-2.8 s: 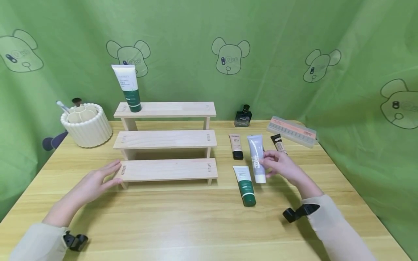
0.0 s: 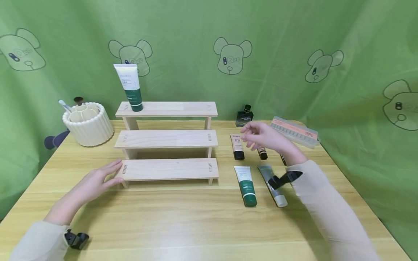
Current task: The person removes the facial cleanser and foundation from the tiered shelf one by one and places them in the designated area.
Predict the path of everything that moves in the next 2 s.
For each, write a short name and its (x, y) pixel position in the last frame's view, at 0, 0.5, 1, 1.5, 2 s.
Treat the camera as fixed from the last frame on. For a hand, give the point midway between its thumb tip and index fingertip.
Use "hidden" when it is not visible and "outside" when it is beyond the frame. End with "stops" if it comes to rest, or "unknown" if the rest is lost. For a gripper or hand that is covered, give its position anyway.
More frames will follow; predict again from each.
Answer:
right hand: (251, 135) (221, 118) (188, 106) (159, 78) (141, 72)

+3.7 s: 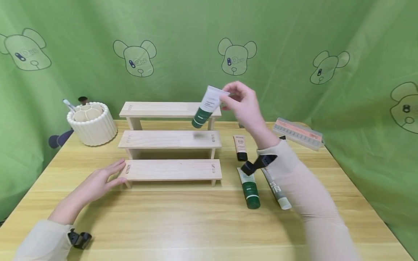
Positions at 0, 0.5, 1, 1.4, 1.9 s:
white and green cleanser tube: (208, 107) (247, 125) (284, 149) (302, 175) (304, 188)
right hand: (231, 96) (270, 114) (303, 135) (314, 156) (311, 170)

